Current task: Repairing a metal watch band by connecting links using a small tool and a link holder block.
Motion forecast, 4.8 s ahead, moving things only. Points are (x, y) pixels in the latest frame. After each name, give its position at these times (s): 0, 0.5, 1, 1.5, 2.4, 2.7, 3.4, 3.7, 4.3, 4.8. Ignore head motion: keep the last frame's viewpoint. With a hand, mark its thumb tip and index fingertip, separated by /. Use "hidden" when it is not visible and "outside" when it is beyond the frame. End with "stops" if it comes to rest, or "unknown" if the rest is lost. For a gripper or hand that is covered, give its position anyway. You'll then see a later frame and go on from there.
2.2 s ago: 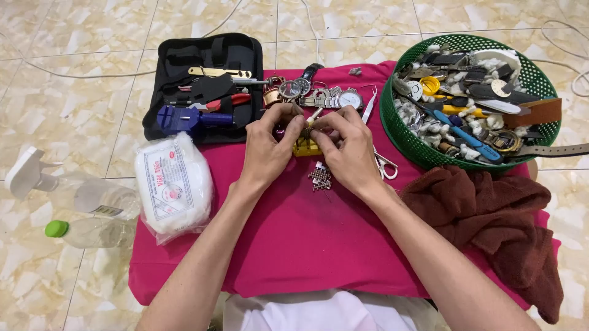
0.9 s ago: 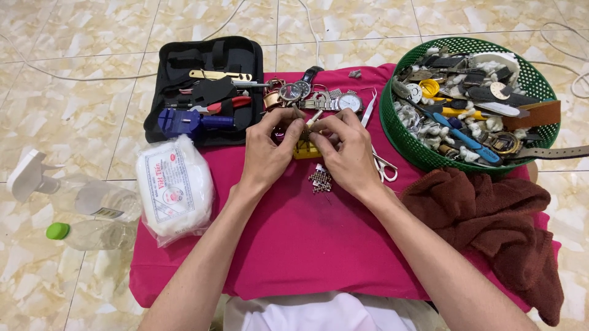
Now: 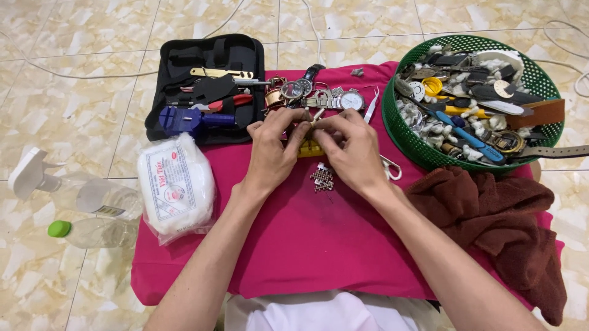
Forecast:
small watchmaker's hammer: (318, 115) (338, 123) (345, 116) (344, 118) (343, 122) (354, 116) (339, 126) (353, 120) (343, 126) (336, 132)
thin metal pin punch: hidden (306, 112) (307, 116) (309, 117) (310, 119) (311, 119) (310, 122) (311, 122) (310, 122) (295, 99)
left hand: (308, 121)/(312, 119) (310, 123)/(311, 119) (308, 127)/(311, 120) (310, 130)/(311, 118) (311, 132)/(312, 120) (311, 131)/(313, 120) (309, 132)/(313, 124) (310, 131)/(314, 123) (309, 132)/(312, 124) (298, 112)/(301, 106)
right hand: (318, 134)/(316, 129) (350, 130)/(351, 126) (364, 133)/(355, 122) (367, 131)/(355, 121) (369, 134)/(360, 129) (376, 131)/(369, 125) (367, 138)/(356, 133) (378, 136)/(369, 129) (370, 140)/(361, 137) (353, 140)/(351, 130)

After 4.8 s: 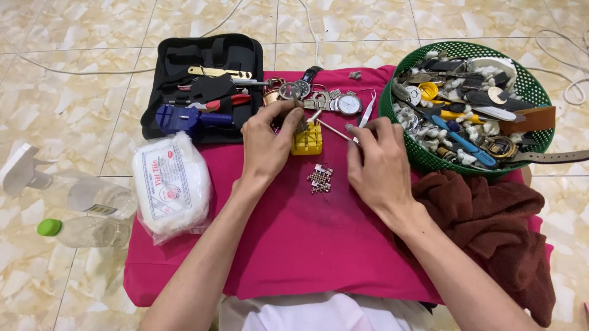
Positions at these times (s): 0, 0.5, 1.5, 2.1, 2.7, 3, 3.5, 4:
small watchmaker's hammer: (338, 132) (319, 116) stops
left hand: (300, 112)/(303, 106) (298, 111)/(300, 105) (297, 113)/(296, 111) (308, 114)/(307, 113) (300, 118)/(297, 114) (299, 122)/(297, 117) (296, 122)/(292, 118) (296, 121)/(292, 121)
right hand: (354, 141)/(351, 131) (308, 137)/(311, 137) (320, 141)/(318, 138) (314, 135)/(315, 131) (319, 135)/(318, 132) (319, 136)/(319, 132) (306, 152)/(314, 125) (312, 135)/(310, 126)

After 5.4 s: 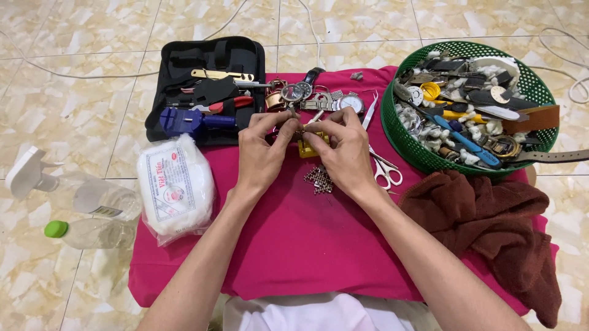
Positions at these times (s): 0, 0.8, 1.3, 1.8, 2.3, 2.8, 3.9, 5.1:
small watchmaker's hammer: (317, 117) (317, 117) (338, 133) (344, 121) (345, 114) (340, 119) (348, 115) (317, 121)
metal watch band section: (300, 132) (300, 133) (303, 135) (304, 135) (303, 137) (304, 138) (304, 138) (288, 131)
thin metal pin punch: (293, 111) (295, 113) (298, 114) (301, 118) (302, 119) (302, 120) (302, 121) (273, 103)
left hand: (295, 121)/(298, 119) (298, 122)/(300, 120) (301, 123)/(305, 120) (302, 124)/(307, 121) (302, 128)/(306, 123) (304, 128)/(308, 122) (303, 130)/(307, 123) (283, 112)/(284, 106)
right hand: (309, 136)/(308, 130) (310, 137)/(309, 130) (345, 141)/(350, 134) (358, 133)/(353, 130) (367, 130)/(354, 120) (366, 130)/(355, 127) (370, 128)/(359, 123) (302, 136)/(304, 134)

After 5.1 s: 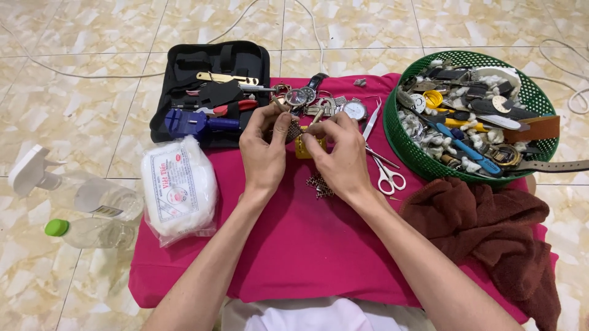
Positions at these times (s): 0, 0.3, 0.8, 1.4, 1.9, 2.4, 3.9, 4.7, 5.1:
metal watch band section: (293, 132) (288, 131) (300, 138) (305, 138) (296, 142) (293, 143) (291, 139) (298, 140) (302, 137)
thin metal pin punch: (278, 104) (270, 101) (290, 110) hidden hidden hidden (284, 102) (287, 103) (292, 110)
left hand: (288, 113)/(289, 108) (282, 112)/(283, 105) (300, 122)/(299, 118) (300, 121)/(298, 123) (291, 119)/(290, 119) (290, 123)/(287, 123) (286, 108)/(283, 110) (288, 111)/(287, 111) (299, 119)/(298, 119)
right hand: (306, 137)/(308, 135) (309, 141)/(311, 142) (342, 159)/(342, 154) (316, 147)/(317, 142) (322, 158)/(322, 151) (307, 145)/(304, 139) (316, 153)/(316, 137) (310, 136)/(306, 133) (312, 137)/(308, 133)

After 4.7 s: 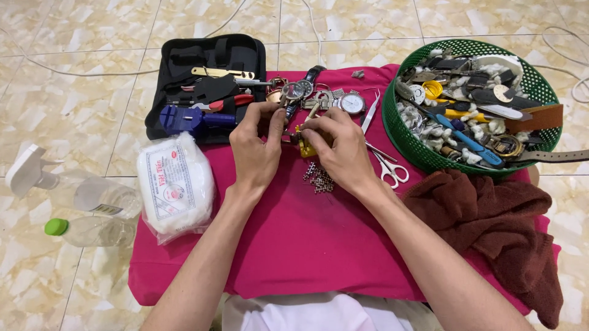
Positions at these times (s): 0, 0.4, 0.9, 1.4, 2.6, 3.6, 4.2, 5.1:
small watchmaker's hammer: (314, 111) (314, 111) (314, 111) (314, 111) (340, 117) (342, 118) (336, 128) (313, 117)
metal watch band section: (294, 137) (298, 135) (300, 135) (300, 134) (303, 135) (305, 137) (301, 134) (289, 121)
thin metal pin punch: (283, 100) (288, 107) (293, 111) (292, 111) (302, 117) (304, 122) (296, 111) (274, 92)
left hand: (283, 108)/(283, 108) (295, 116)/(294, 116) (296, 120)/(300, 119) (294, 118)/(299, 120) (303, 129)/(306, 124) (306, 130)/(310, 125) (299, 123)/(298, 121) (283, 103)/(283, 103)
right hand: (307, 133)/(303, 130) (309, 134)/(305, 130) (311, 135)/(307, 130) (310, 135)/(306, 131) (355, 128)/(349, 127) (361, 125)/(355, 124) (355, 140)/(352, 132) (314, 149)/(316, 147)

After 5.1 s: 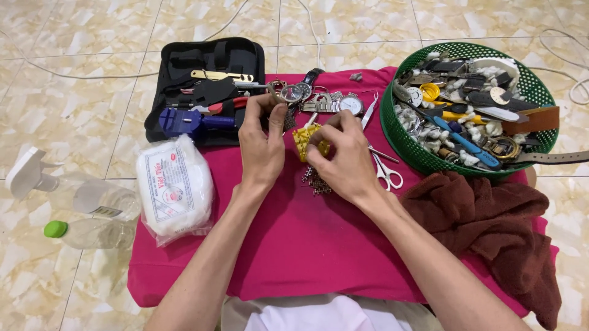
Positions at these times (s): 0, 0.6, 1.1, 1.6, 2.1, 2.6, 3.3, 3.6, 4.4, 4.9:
metal watch band section: (289, 121) (301, 133) (295, 134) (303, 130) (293, 132) (292, 132) (297, 132) stops
thin metal pin punch: (273, 93) (291, 107) (284, 105) (298, 108) hidden hidden hidden hidden (289, 105) (292, 110)
left hand: (283, 104)/(283, 104) (302, 119)/(298, 120) (293, 114)/(292, 118) (305, 117)/(305, 119) (288, 116)/(287, 116) (291, 116)/(286, 116) (292, 118)/(288, 116) (293, 120)/(292, 118) (293, 119)/(296, 112) (292, 121)/(295, 117)
right hand: (313, 149)/(316, 147) (308, 143)/(307, 135) (315, 144)/(312, 140) (308, 139)/(307, 132) (305, 149)/(300, 129) (298, 148)/(303, 125) (304, 136)/(304, 132) stops

